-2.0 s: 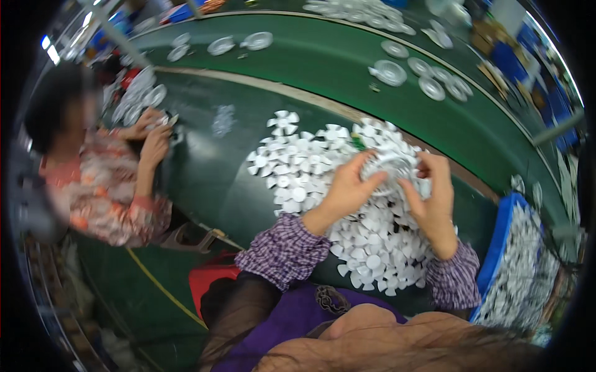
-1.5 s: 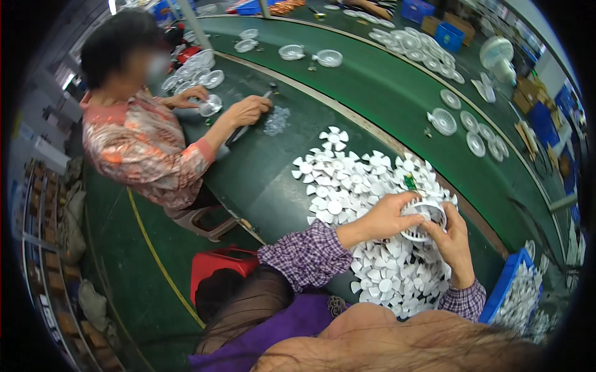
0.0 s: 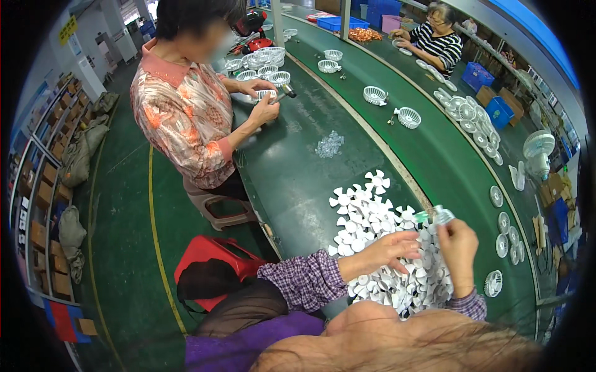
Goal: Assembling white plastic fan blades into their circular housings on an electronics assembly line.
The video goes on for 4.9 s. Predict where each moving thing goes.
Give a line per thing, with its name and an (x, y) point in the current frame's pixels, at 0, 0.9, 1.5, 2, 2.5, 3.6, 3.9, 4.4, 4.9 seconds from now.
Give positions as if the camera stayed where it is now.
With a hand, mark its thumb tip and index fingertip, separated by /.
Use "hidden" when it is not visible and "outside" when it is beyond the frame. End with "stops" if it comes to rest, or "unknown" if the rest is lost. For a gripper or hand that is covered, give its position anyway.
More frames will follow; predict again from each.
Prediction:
white round fan housing: (442, 218) (508, 327) stops
white round fan housing: (494, 283) (412, 247) (406, 245) (406, 246) (409, 239) (426, 260) (412, 248) (412, 265) (481, 253)
white plastic fan blade: hidden hidden hidden hidden hidden (429, 262) (414, 248) (413, 264) (479, 252)
left hand: (414, 243)/(418, 236) (401, 234)/(404, 234) (405, 240)/(407, 238) (405, 238)/(407, 235) (397, 233)/(397, 231) (402, 259)/(411, 243) (406, 260)/(412, 245) (408, 269)/(415, 253) (406, 264)/(412, 261)
right hand: (442, 227)/(449, 231) (457, 280)/(461, 278) (457, 283)/(461, 279) (437, 304)/(440, 299) (423, 291)/(428, 279) (424, 281)/(438, 268) (409, 264)/(420, 246) (415, 274)/(428, 255) (479, 261)/(478, 257)

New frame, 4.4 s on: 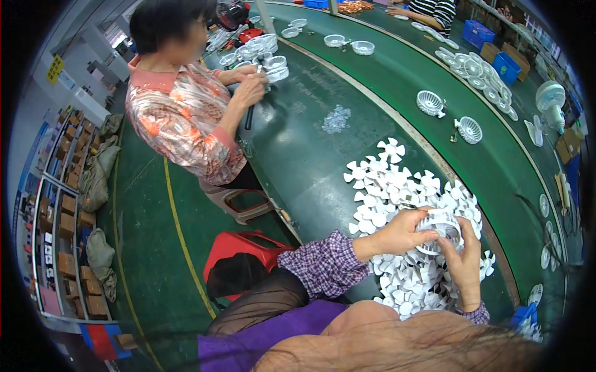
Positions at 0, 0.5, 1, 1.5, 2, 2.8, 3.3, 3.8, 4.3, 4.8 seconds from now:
white round fan housing: (438, 232) (503, 212) (537, 264) stops
white round fan housing: (469, 129) (469, 129) (469, 129) (488, 147) hidden hidden (455, 193) (450, 224) (453, 226) (452, 236)
white round fan housing: (429, 102) (429, 102) (429, 102) (429, 102) (459, 120) (402, 169) (409, 167) stops
white plastic fan blade: (439, 232) (496, 212) (532, 263) stops
left hand: (435, 237)/(440, 219) (432, 231)/(439, 227) (432, 230)/(433, 232) (429, 235)/(432, 236) (432, 239)/(435, 242) (439, 238)/(441, 240) (416, 193)/(431, 202) (425, 210)/(429, 210) (422, 209)/(429, 208) (422, 215)/(425, 214)
right hand: (443, 241)/(454, 220) (507, 220)/(505, 216) (506, 210)/(506, 211) (486, 164)/(488, 161) (469, 144)/(466, 135) (436, 180)/(424, 157) (425, 235)/(423, 216) (491, 257)/(496, 257) (497, 261)/(493, 258) (488, 258)/(496, 255)

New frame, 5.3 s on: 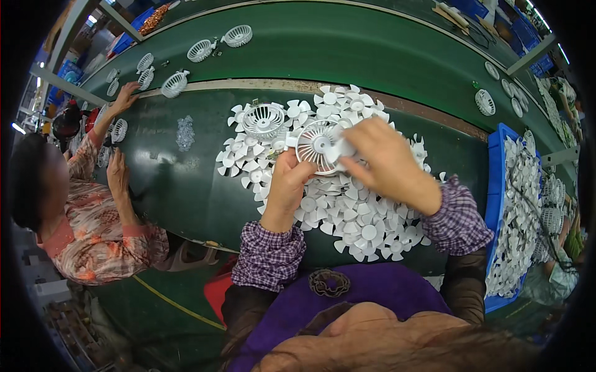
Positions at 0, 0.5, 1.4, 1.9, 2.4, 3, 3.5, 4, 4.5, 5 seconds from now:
white round fan housing: (321, 146) (292, 177) (450, 93) stops
white round fan housing: (264, 121) (264, 121) (264, 121) (266, 124) (300, 101) (312, 148) (308, 147) (327, 155) (335, 166) (295, 147)
white plastic fan blade: (338, 144) (289, 172) (450, 92) stops
white plastic fan blade: hidden hidden hidden hidden hidden (365, 106) (400, 92) (411, 110) (420, 127) (420, 127)
left hand: (313, 164)/(321, 147) (324, 157)/(318, 139) (310, 151)/(316, 150) (304, 147)/(308, 147) (292, 143)/(316, 136) (307, 150)/(318, 139) (309, 149)/(317, 141) (325, 154)/(318, 138) (339, 165)/(330, 153) (295, 150)/(299, 138)
right hand: (349, 158)/(348, 135) (338, 163)/(335, 141) (434, 89)/(437, 86) (291, 132)/(278, 118) (328, 119)/(326, 111) (373, 106)/(381, 106) (410, 93)/(415, 94) (395, 129)/(388, 112) (311, 143)/(297, 123) (435, 106)/(434, 103)

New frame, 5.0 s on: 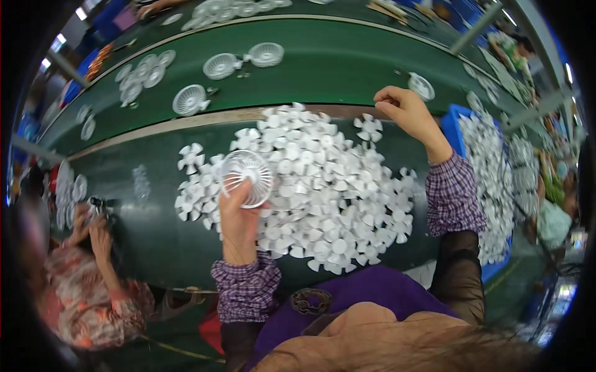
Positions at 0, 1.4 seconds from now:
left hand: (247, 182)/(249, 168) (268, 177)/(260, 165)
right hand: (381, 106)/(379, 103) (277, 183)/(262, 168)

